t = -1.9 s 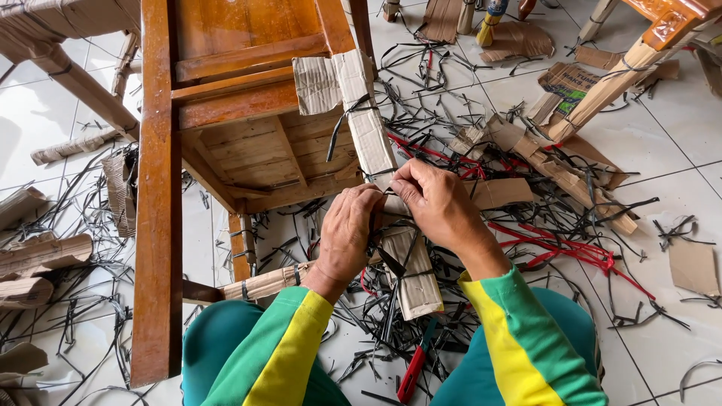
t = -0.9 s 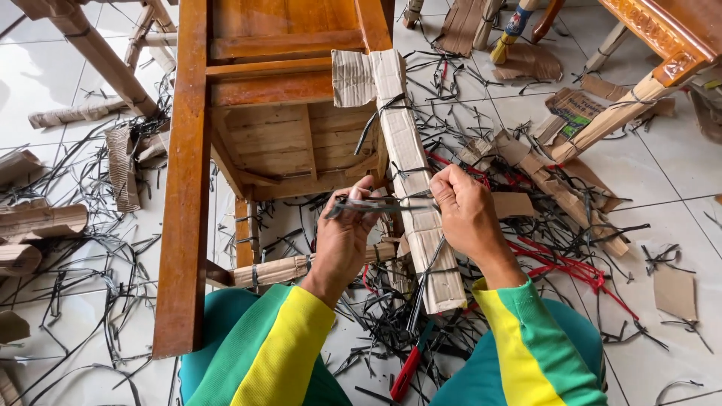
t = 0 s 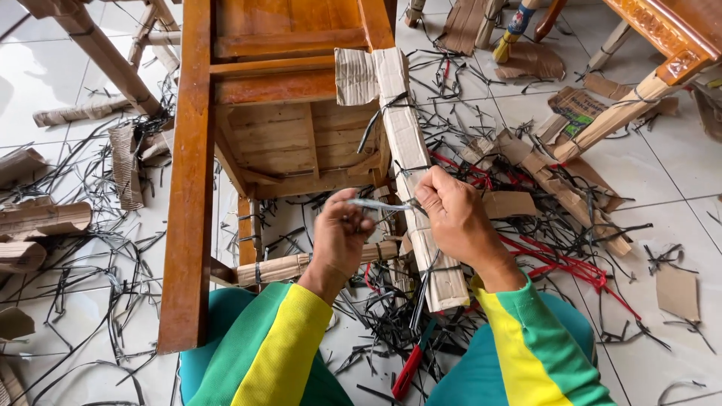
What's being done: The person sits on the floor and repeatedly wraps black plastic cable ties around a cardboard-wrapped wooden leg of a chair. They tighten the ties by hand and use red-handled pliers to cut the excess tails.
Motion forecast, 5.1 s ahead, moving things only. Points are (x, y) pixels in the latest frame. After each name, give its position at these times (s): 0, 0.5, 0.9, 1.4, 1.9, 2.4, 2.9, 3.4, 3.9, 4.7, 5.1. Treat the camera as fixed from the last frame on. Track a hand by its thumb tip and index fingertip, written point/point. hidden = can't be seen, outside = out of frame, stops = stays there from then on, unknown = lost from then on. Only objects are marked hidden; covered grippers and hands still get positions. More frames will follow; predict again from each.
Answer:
long black plastic strap: (386, 206) (401, 242) (419, 247) (416, 270) (430, 259) (443, 258) (432, 268) (431, 263) (424, 279) (429, 279) (431, 282)
left hand: (357, 211)/(355, 193) (317, 238)/(304, 215) (407, 211)/(404, 210) (404, 205)/(405, 215) (395, 205)/(397, 212) (415, 198)/(413, 206) (407, 204)/(406, 211) (406, 209)/(404, 213) (404, 213)/(400, 216) (405, 202)/(402, 204) (389, 208)/(385, 186)
right hand: (418, 188)/(424, 204) (415, 187)/(419, 204) (418, 179)/(416, 198) (398, 192)/(401, 210) (426, 175)/(417, 191) (457, 162)/(449, 175) (407, 178)/(409, 202) (434, 180)/(433, 199) (400, 211)/(402, 216) (418, 199)/(405, 188) (419, 194)/(415, 186)

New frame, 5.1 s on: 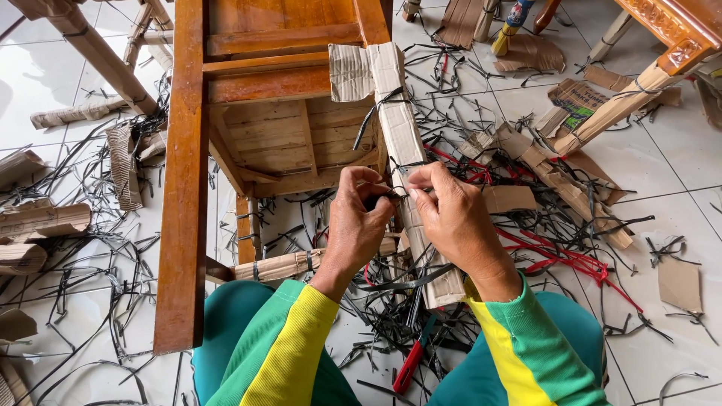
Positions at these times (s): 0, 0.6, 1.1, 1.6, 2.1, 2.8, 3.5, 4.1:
red-handled cutter: (413, 358) (413, 358) (413, 358) (413, 358) (413, 358) (413, 358) (413, 373) (452, 332)
long black plastic strap: (426, 277) (426, 279) (429, 282) (431, 276) (430, 275) (443, 281) (430, 280) (419, 284)
left hand: (383, 204)/(379, 182) (387, 195)/(370, 176) (392, 196)/(372, 171) (390, 204)/(396, 199) (393, 198)/(396, 209) (421, 214)/(414, 214) (414, 207)/(420, 183) (390, 189)/(389, 188)
right hand: (413, 189)/(409, 182) (409, 192)/(406, 191) (409, 184)/(410, 192) (424, 183)/(424, 176) (420, 183)/(430, 190) (479, 214)/(475, 231) (409, 363)/(402, 360) (450, 322)/(453, 300)

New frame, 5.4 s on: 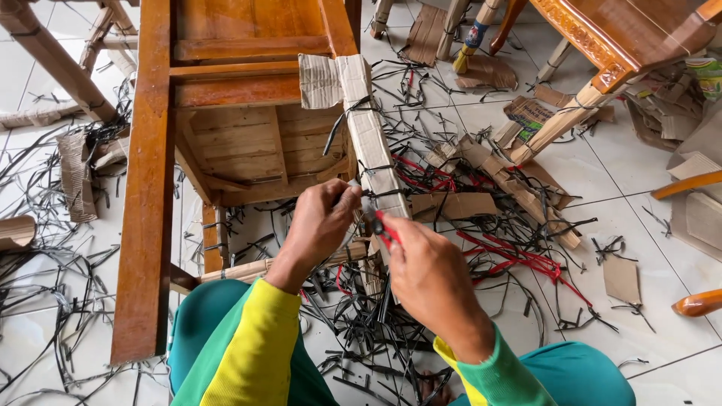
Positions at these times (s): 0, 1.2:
red-handled cutter: (379, 223) (353, 357)
long black plastic strap: (378, 276) outside
left hand: (354, 183)/(358, 205) outside
right hand: (399, 245)/(385, 218) (363, 366)/(358, 359)

